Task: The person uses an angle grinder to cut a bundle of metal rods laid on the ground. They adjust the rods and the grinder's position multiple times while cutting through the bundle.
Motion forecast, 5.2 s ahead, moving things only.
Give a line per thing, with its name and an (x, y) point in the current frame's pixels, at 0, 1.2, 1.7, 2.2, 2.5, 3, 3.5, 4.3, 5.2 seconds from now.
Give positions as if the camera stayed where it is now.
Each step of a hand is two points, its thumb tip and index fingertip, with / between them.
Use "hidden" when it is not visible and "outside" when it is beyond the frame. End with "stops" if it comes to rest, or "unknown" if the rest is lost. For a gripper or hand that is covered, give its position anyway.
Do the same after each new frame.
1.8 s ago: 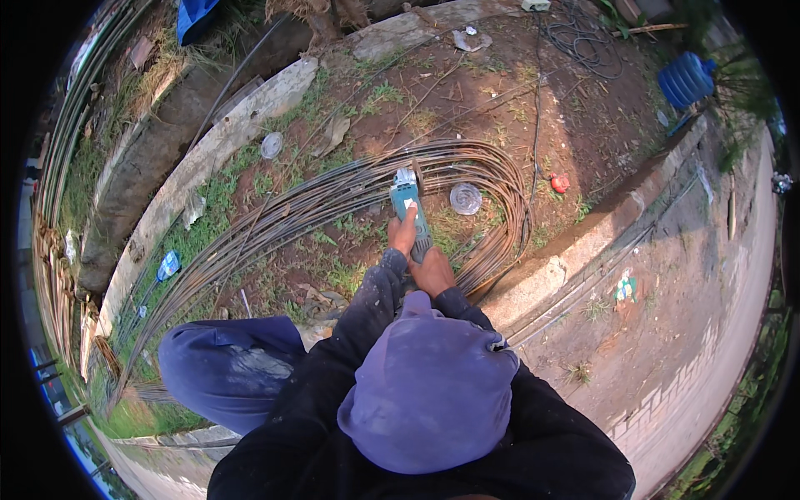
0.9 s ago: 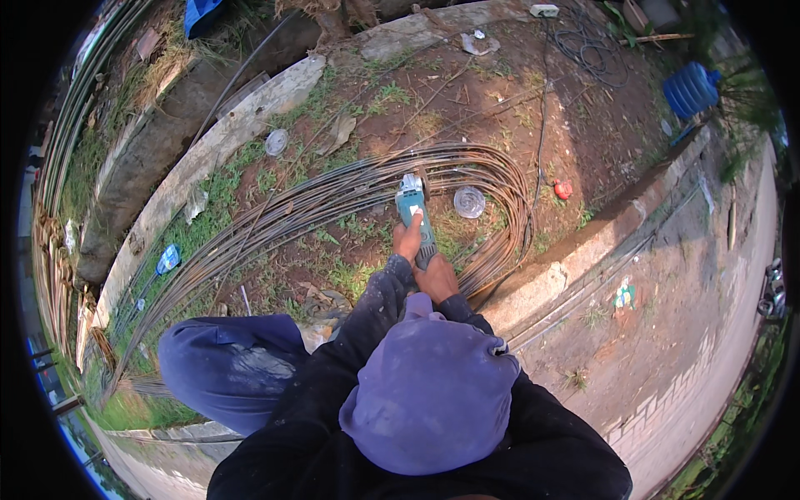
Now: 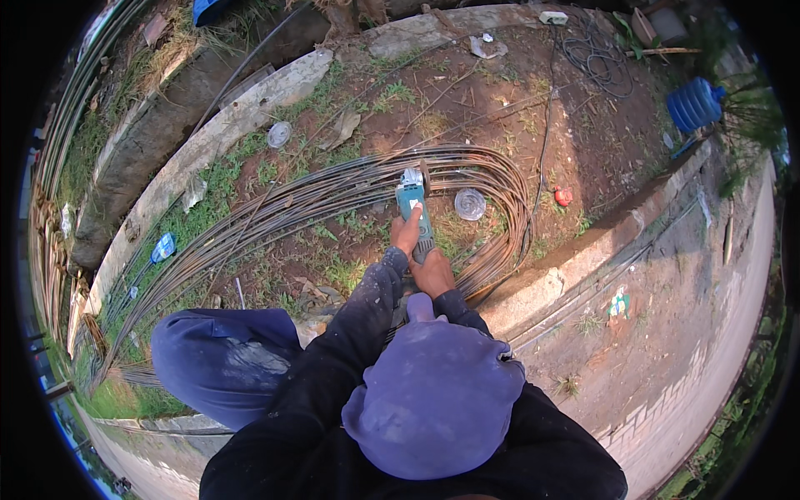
teal angle grinder: (414, 207) (419, 222) (457, 223) (474, 184) (503, 186) (695, 318) (541, 260) (458, 294) (442, 301)
single thin metal rod: hidden (284, 245) (284, 245) (281, 254) (291, 247) (315, 247) (307, 234) hidden hidden
left hand: (419, 205)/(422, 219) (427, 226)/(430, 232) (466, 226)/(461, 233) (394, 185)/(391, 192) (416, 207)/(408, 213) (438, 245)/(432, 248) (409, 195)/(405, 197) (292, 95)/(291, 97) (221, 126)/(220, 134)
right hand: (409, 259)/(433, 258) (420, 281)/(444, 278) (451, 285)/(476, 284) (481, 244)/(505, 237) (518, 251)/(541, 245) (685, 374)/(703, 367) (547, 328)/(570, 324) (464, 344)/(485, 335) (449, 350)/(472, 341)

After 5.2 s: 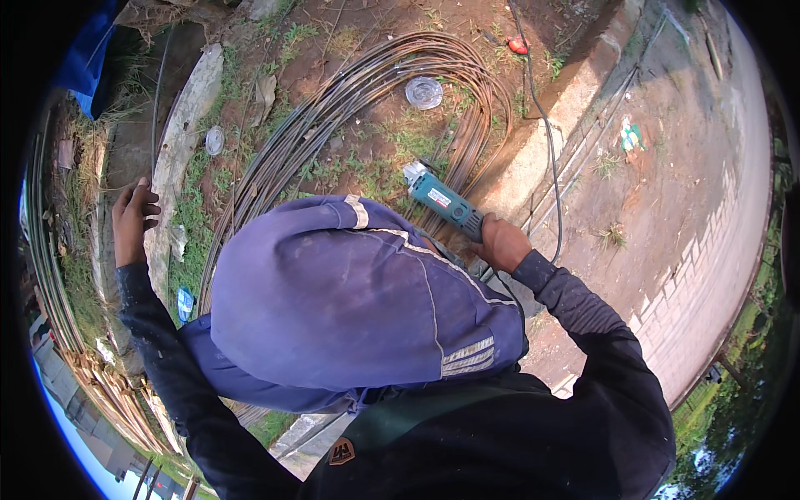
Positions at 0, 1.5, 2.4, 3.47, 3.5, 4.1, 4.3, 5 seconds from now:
teal angle grinder: (442, 200) (460, 207) (461, 209) (463, 213) (463, 213) (461, 207) (460, 207) (432, 197)
left hand: (144, 180)/(150, 185) (129, 184)/(135, 188) (127, 184)/(135, 185) (123, 190)/(131, 186) (123, 190)/(131, 187) (122, 188)/(130, 191) (205, 178)/(209, 186) (445, 197)/(460, 208)
right hand: (473, 247)/(492, 228) (493, 253)/(511, 233) (495, 256)/(512, 236) (497, 260)/(511, 242) (496, 260)/(510, 242) (493, 254)/(510, 231) (495, 253)/(512, 233) (468, 254)/(489, 232)

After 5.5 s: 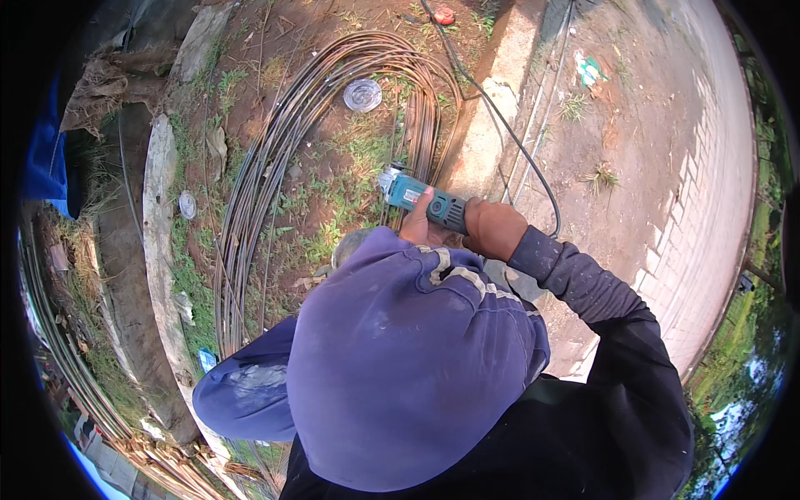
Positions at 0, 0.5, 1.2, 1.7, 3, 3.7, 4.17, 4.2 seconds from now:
teal angle grinder: (422, 200) (425, 198) (423, 196) (422, 195) (422, 195) (423, 194) (397, 173) (392, 170)
left hand: (427, 189)/(444, 194) (428, 186)/(447, 193) (422, 185)/(447, 193) (423, 185)/(447, 192) (424, 183)/(448, 191) (430, 182)/(449, 191) (410, 165)/(419, 172) (403, 162)/(411, 168)
right hand: (467, 242)/(478, 215) (474, 231)/(478, 217) (471, 228)/(474, 213) (473, 228)/(475, 214) (473, 227)/(475, 216) (474, 226)/(477, 214) (454, 220)/(466, 189) (450, 218)/(462, 188)

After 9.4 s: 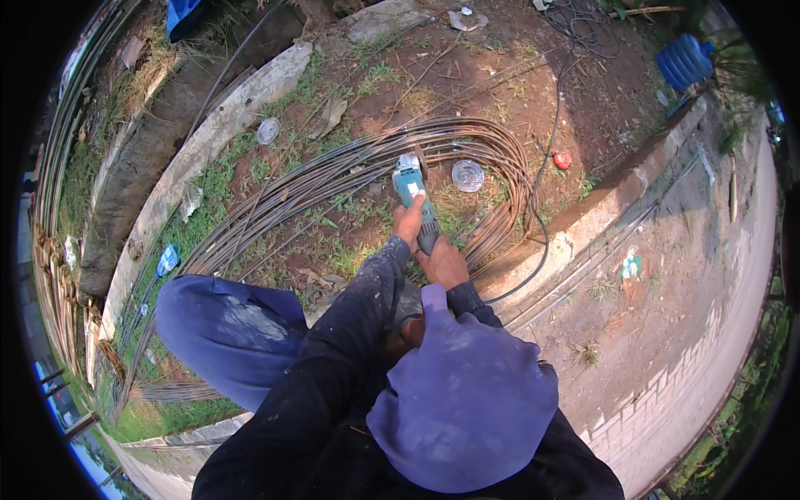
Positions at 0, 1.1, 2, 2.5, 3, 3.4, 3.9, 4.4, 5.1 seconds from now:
teal angle grinder: (412, 195) (417, 193) (417, 190) (413, 180) stops
left hand: (422, 193)/(426, 202) (424, 193)/(428, 201) (424, 188)/(428, 196) (420, 177)/(425, 186) stops
right hand: (417, 252)/(442, 247) (419, 252)/(443, 246) (418, 245)/(443, 241) (416, 232)/(440, 229) stops

